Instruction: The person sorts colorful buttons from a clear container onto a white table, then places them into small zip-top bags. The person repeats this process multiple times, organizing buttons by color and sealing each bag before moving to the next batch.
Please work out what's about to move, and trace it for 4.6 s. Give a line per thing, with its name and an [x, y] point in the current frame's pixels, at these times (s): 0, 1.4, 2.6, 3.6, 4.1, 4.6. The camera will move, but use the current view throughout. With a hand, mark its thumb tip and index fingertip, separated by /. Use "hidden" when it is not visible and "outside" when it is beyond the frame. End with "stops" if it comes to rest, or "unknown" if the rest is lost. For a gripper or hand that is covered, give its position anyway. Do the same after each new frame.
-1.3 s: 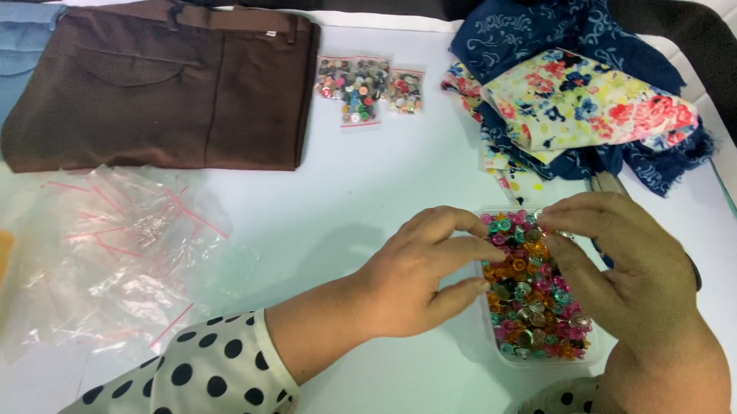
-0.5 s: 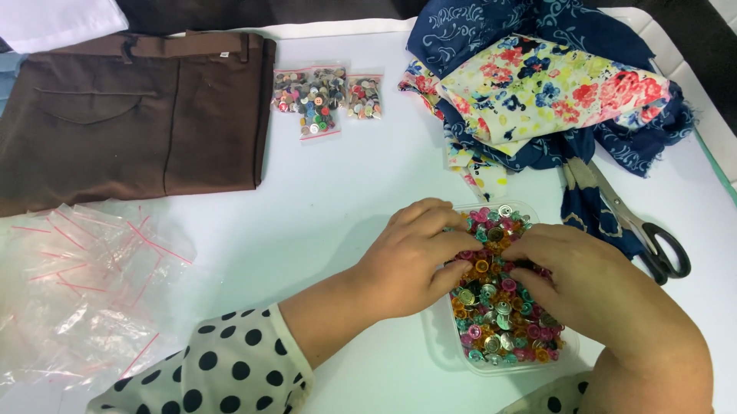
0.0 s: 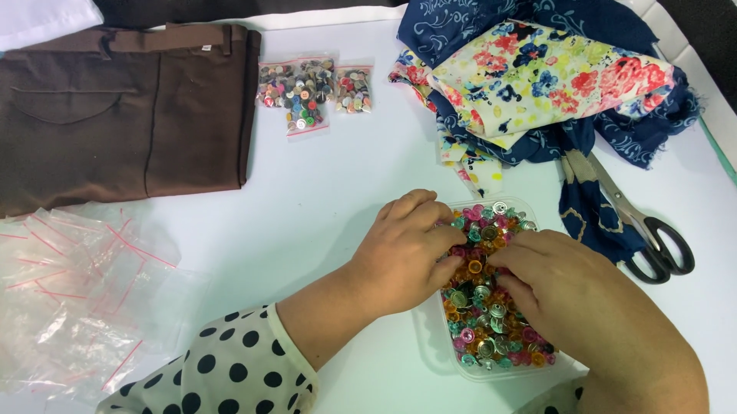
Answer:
left hand: [457, 257]/[462, 239] [304, 305]/[301, 305] [447, 254]/[451, 234] [279, 316]/[278, 314] [293, 322]/[292, 305] [454, 301]/[446, 306]
right hand: [501, 278]/[486, 268] [321, 316]/[310, 313] [513, 246]/[500, 228] [340, 358]/[318, 354] [329, 343]/[313, 341] [520, 283]/[503, 280]

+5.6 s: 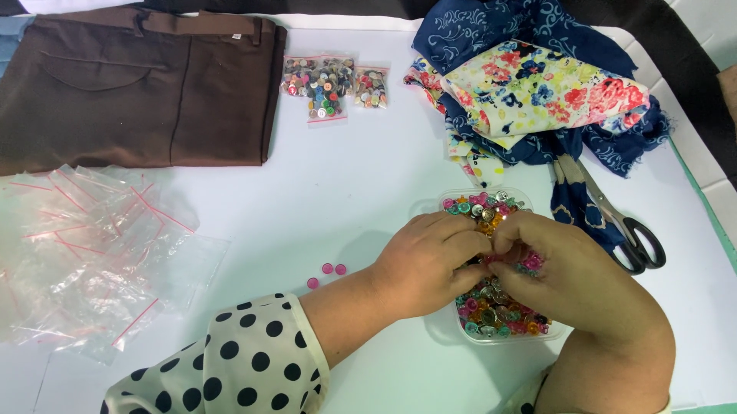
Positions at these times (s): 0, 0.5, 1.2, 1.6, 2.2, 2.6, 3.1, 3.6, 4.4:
translucent pink button: hidden hidden hidden [393, 289] [335, 305] stops
translucent pink button: hidden [482, 260] [483, 259] [303, 266] [315, 285] [323, 298] hidden hidden hidden
left hand: [483, 264]/[488, 250] [481, 266]/[481, 251] [479, 263]/[477, 252] [296, 277]/[292, 269] [286, 290]/[292, 300] [311, 291]/[314, 276] [445, 264]/[457, 250] [467, 232]/[486, 231] [478, 235]/[477, 228]
right hand: [502, 269]/[499, 264] [551, 258]/[547, 258] [533, 266]/[525, 267] [397, 309]/[377, 296] [317, 311]/[314, 311] [373, 314]/[353, 308] [560, 219]/[534, 217] [534, 240]/[506, 231] [516, 247]/[505, 245]

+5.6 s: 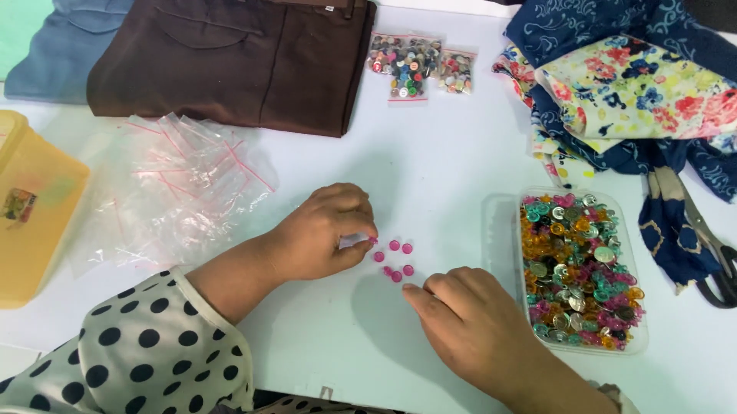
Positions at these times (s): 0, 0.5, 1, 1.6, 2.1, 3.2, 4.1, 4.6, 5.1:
left hand: [369, 239]/[372, 239] [367, 249]/[367, 247] [399, 235]/[409, 226] [580, 291]/[580, 268] [558, 280]/[559, 255] [551, 248]/[558, 246] [362, 242]/[366, 236] [362, 285]/[376, 239] [377, 276]/[375, 241]
right hand: [428, 300]/[406, 291] [388, 266]/[379, 241] [474, 264]/[474, 241] [607, 269]/[593, 263] [595, 278]/[582, 267] [566, 251]/[569, 241] [377, 247]/[362, 233] [383, 299]/[383, 231] [396, 272]/[379, 228]

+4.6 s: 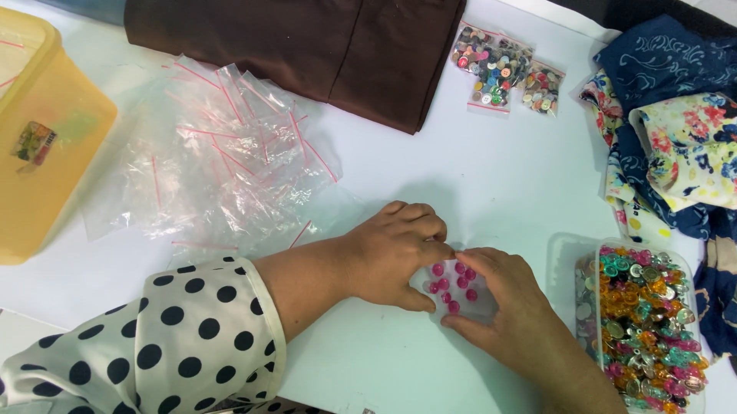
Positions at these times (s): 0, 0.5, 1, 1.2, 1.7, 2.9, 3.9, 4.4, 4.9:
small clear zip-top bag: [289, 233] [289, 233] [289, 233] [289, 233] [289, 233] [259, 255] [463, 217] [455, 235] [464, 246]
left hand: [427, 309]/[447, 261] [441, 301]/[440, 261] [444, 302]/[440, 263] [441, 303]/[440, 263] [427, 301]/[442, 264] [282, 383]/[285, 337] [458, 243]/[496, 186] [447, 247]/[467, 208] [474, 289]/[486, 213]
right hand: [445, 327]/[456, 255] [465, 302]/[460, 254] [468, 305]/[462, 255] [462, 307]/[458, 255] [459, 304]/[456, 254] [282, 240]/[284, 246] [532, 265]/[528, 241] [476, 251]/[477, 239] [487, 253]/[487, 262]

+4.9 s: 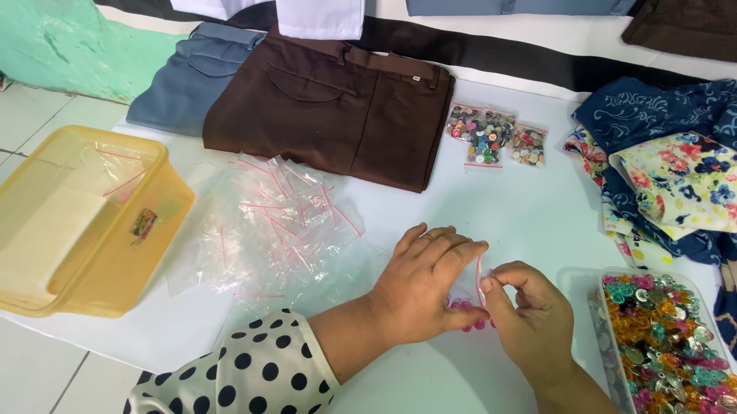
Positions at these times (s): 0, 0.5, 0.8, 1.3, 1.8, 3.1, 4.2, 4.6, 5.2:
small clear zip-top bag: [473, 282] [473, 282] [478, 288] [476, 291] [464, 264] [470, 276] [476, 285] [447, 233] [466, 257]
left hand: [483, 316]/[480, 248] [484, 307]/[480, 253] [484, 299]/[488, 267] [478, 290]/[481, 268] [471, 281]/[465, 239] [481, 303]/[479, 251] [483, 314]/[483, 261] [459, 254]/[452, 213] [474, 287]/[471, 232]
right hand: [490, 284]/[490, 291] [491, 285]/[492, 269] [488, 282]/[494, 291] [482, 287]/[484, 286] [505, 304]/[494, 300] [512, 286]/[515, 269] [521, 288]/[524, 283] [503, 285]/[506, 270] [475, 318]/[460, 305]

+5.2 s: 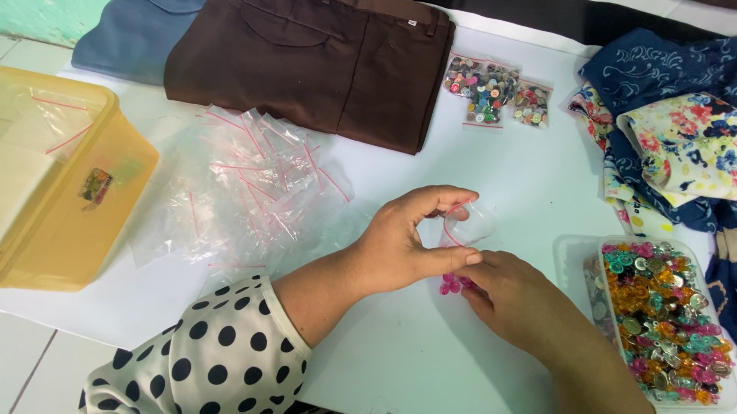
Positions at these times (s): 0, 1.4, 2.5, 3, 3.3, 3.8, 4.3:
small clear zip-top bag: [464, 227] [462, 238] [453, 216] [456, 226] [452, 219] [463, 271] [452, 214]
left hand: [474, 259]/[473, 198] [474, 271]/[474, 207] [466, 249]/[458, 180] [468, 257]/[465, 193] [463, 249]/[461, 190] [481, 304]/[492, 245] [466, 241]/[456, 185]
right hand: [469, 289]/[453, 276] [454, 288]/[457, 291] [489, 268]/[484, 259] [450, 295]/[427, 290] [477, 286]/[455, 279] [510, 276]/[496, 275] [463, 294]/[492, 266]

